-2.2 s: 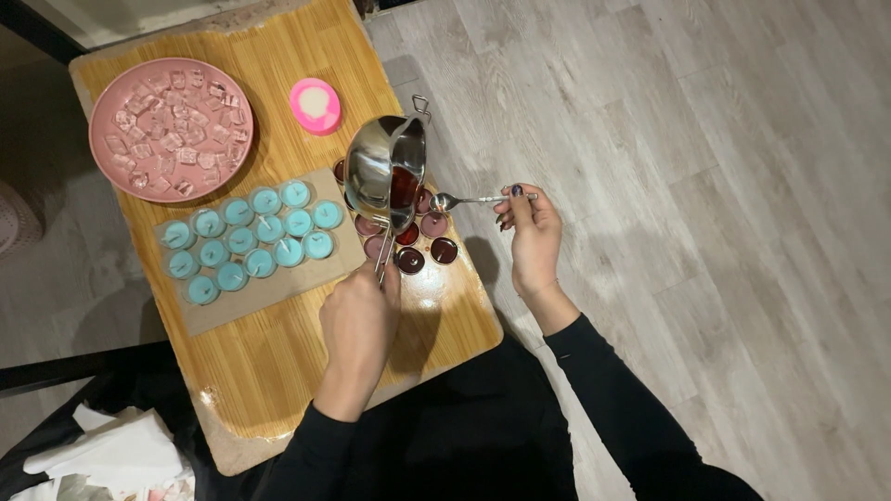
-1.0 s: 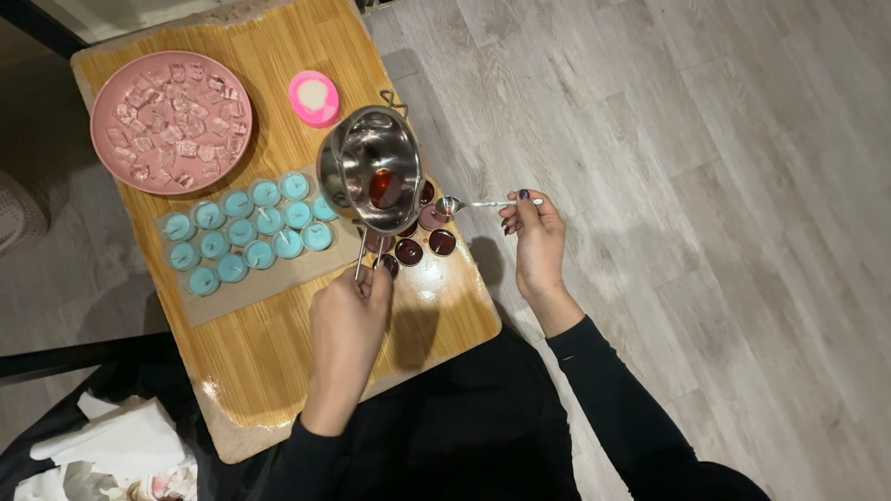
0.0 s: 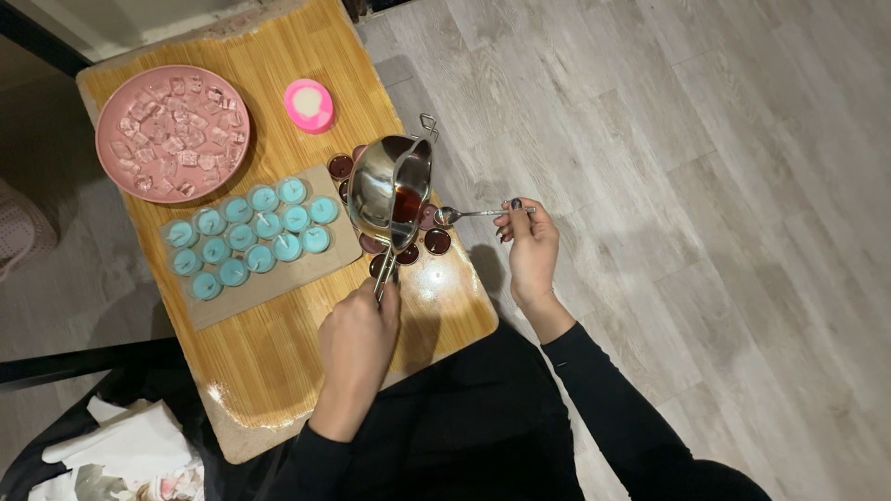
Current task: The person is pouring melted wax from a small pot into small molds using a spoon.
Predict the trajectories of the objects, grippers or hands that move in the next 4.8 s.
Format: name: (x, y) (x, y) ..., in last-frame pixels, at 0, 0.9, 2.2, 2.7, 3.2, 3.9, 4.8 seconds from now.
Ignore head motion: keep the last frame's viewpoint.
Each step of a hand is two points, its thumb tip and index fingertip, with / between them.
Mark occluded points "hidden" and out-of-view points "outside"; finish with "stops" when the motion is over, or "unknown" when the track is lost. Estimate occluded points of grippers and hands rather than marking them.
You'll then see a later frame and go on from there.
small steel melting pot: (390, 188) (398, 188) (384, 186) (367, 185) (386, 183) (410, 187) (366, 182)
right hand: (516, 206)/(504, 207) (503, 203)/(496, 199) (498, 202)/(490, 199) (507, 201)/(496, 201) (499, 206)/(493, 203) (493, 208)/(485, 202) (500, 209)/(492, 204)

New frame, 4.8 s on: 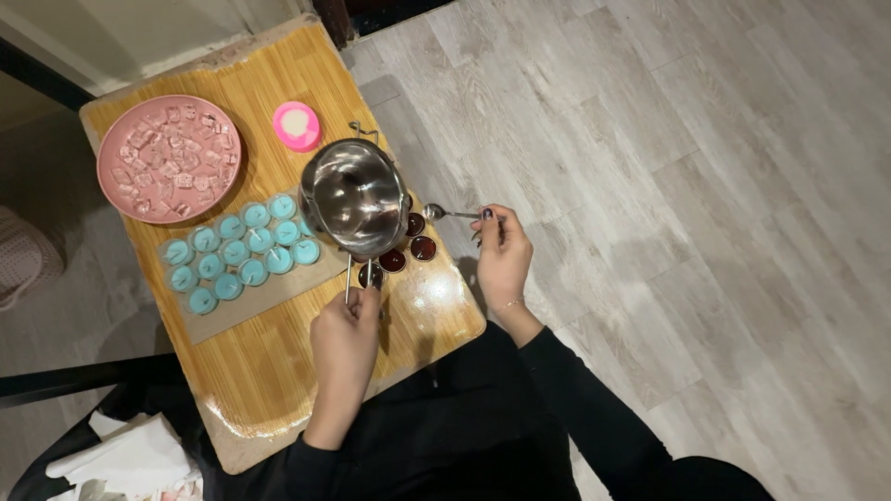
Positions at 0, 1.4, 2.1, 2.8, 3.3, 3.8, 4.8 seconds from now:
small steel melting pot: (355, 198) (357, 261) (204, 455) hidden hidden hidden hidden
small metal spoon: (461, 214) (447, 260) hidden hidden hidden hidden hidden
left hand: (371, 289)/(369, 316) (376, 376)/(374, 419) outside unknown
right hand: (487, 216)/(480, 212) (490, 247)/(479, 242) unknown

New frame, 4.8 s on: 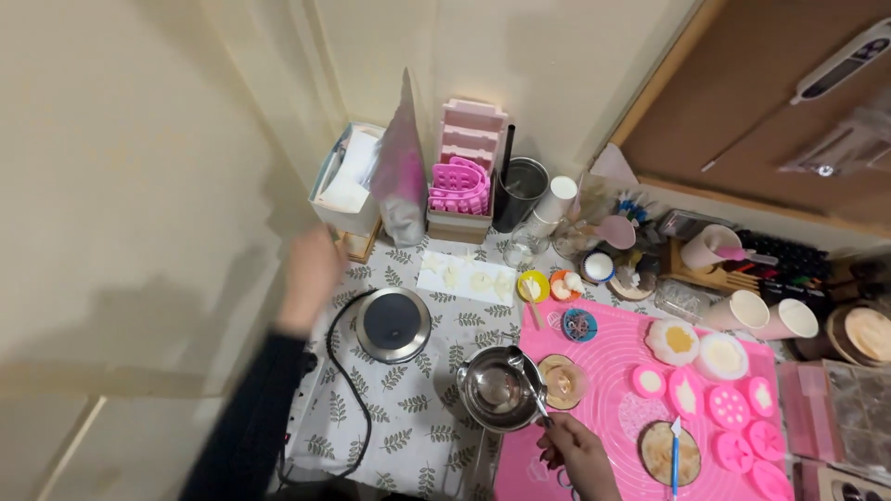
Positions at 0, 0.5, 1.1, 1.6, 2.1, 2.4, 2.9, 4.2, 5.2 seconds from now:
small metal spoon: (533, 391) (534, 422) (537, 411) (523, 376) (617, 457) (692, 433) (691, 412) (665, 477) outside
white paper tissue: (334, 170) (348, 173) (233, 131) (515, 367) (619, 415) (611, 419) (713, 448) (675, 429) (658, 462)
left hand: (345, 240)/(335, 236) (357, 209)/(336, 190) (197, 161)/(197, 155) (450, 342)/(496, 331) (580, 399)/(586, 394) (569, 410)/(561, 391) (678, 446)/(653, 421) (636, 442)/(634, 419) (617, 456)/(606, 443)
right hand: (555, 430)/(542, 426) (553, 450)/(547, 447) (554, 445)/(548, 440) (546, 421)/(531, 425) (640, 483)/(625, 484) (734, 497)/(715, 491) (711, 465)/(698, 465) outside outside

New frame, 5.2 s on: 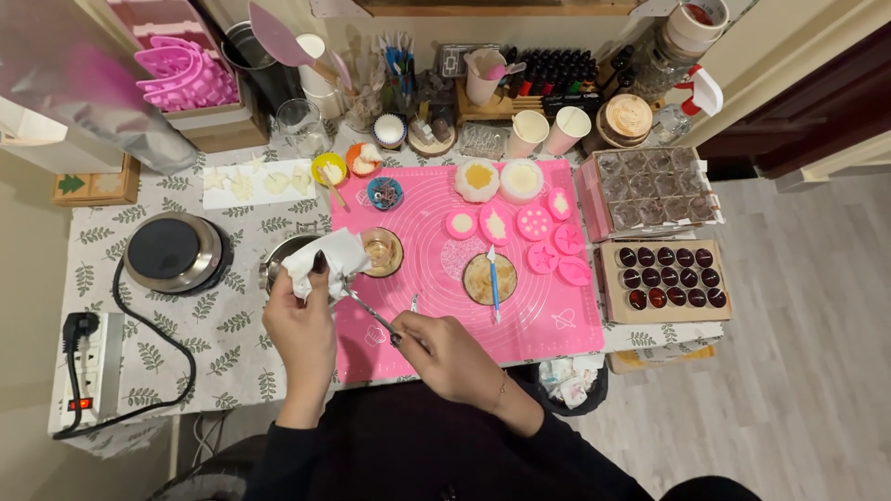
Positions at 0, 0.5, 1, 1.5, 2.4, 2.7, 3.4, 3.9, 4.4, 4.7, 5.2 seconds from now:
small metal spoon: (372, 312) (394, 325) (400, 344) (410, 264) (406, 265) (399, 315) (501, 209) (571, 119) (547, 135) (520, 127) (520, 127)
white paper tissue: (329, 260) (346, 266) (337, 285) (421, 271) (418, 256) (378, 268) (226, 258) (235, 258) (249, 245) (262, 245) (374, 298)
left hand: (323, 269)/(321, 260) (342, 287)/(345, 278) (322, 298)/(319, 289) (406, 281)/(418, 275) (405, 260)/(416, 255) (366, 263)/(376, 266) (181, 264)/(214, 258) (184, 267)/(215, 250) (211, 258)/(237, 248) (234, 251)/(257, 250) (343, 300)/(344, 282)
right hand: (401, 338)/(399, 339) (408, 346)/(407, 347) (413, 361)/(408, 361) (442, 320)/(429, 317) (447, 308)/(440, 309) (424, 333)/(428, 336) (516, 244)/(510, 252) (589, 131)/(589, 129) (559, 144)/(568, 136) (452, 268)/(452, 267) (380, 306)/(372, 302)

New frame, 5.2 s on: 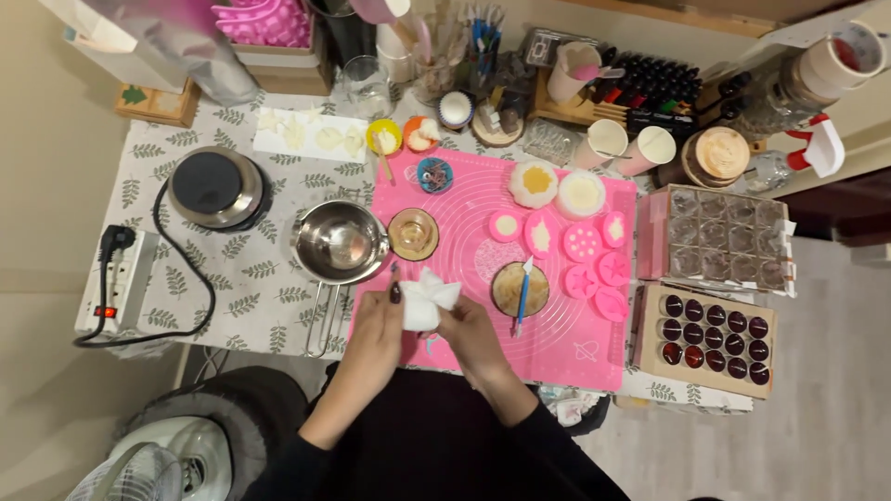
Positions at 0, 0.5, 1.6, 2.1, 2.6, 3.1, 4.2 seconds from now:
small steel melting pot: (340, 242) (345, 236) (288, 197) (294, 179) (266, 161) (284, 170) (304, 180)
white paper tissue: (426, 299) (444, 304) (265, 182) (275, 164) (237, 179) (245, 167) (279, 184)
left hand: (398, 299)/(399, 276) (333, 308)/(328, 328) (236, 286)/(233, 313) (234, 276)/(231, 303) (222, 264)/(234, 280) (205, 238)/(213, 296) (232, 250)/(249, 313)
right hand: (429, 308)/(420, 300) (461, 304)/(454, 295) (275, 220)/(274, 185) (299, 177)/(299, 173) (222, 172)/(225, 187) (225, 166)/(217, 151) (269, 190)/(274, 185)

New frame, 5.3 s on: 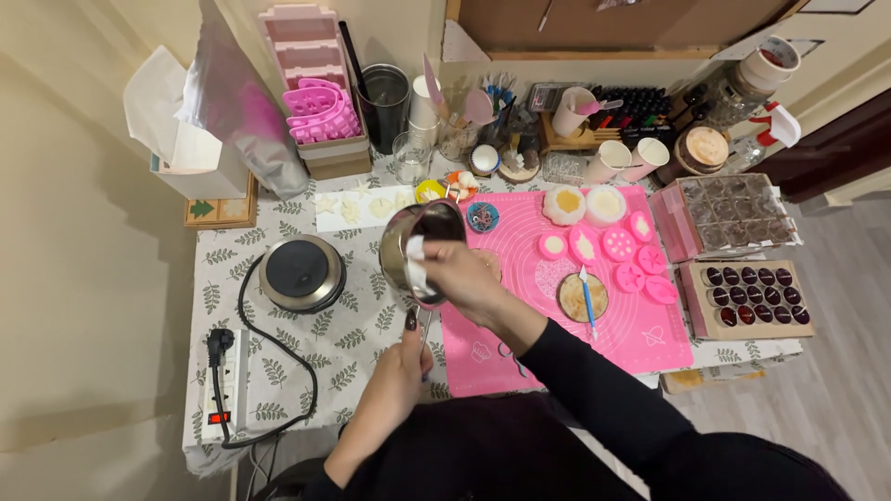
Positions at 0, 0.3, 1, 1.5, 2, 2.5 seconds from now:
small steel melting pot: (422, 250) (417, 247) (426, 250) (432, 247) (463, 259) (454, 250)
white paper tissue: (416, 264) (432, 229) (412, 275) (425, 229) (446, 231) (439, 273)
left hand: (411, 325)/(416, 374) (390, 323)/(402, 377) (407, 324)/(414, 375) (409, 312)/(412, 362) (414, 312)/(410, 367) (427, 325)/(428, 376)
right hand: (410, 263)/(400, 264) (454, 257)/(442, 240) (416, 284)/(418, 279) (430, 224)/(420, 217) (481, 249)/(472, 237) (433, 276)/(424, 276)

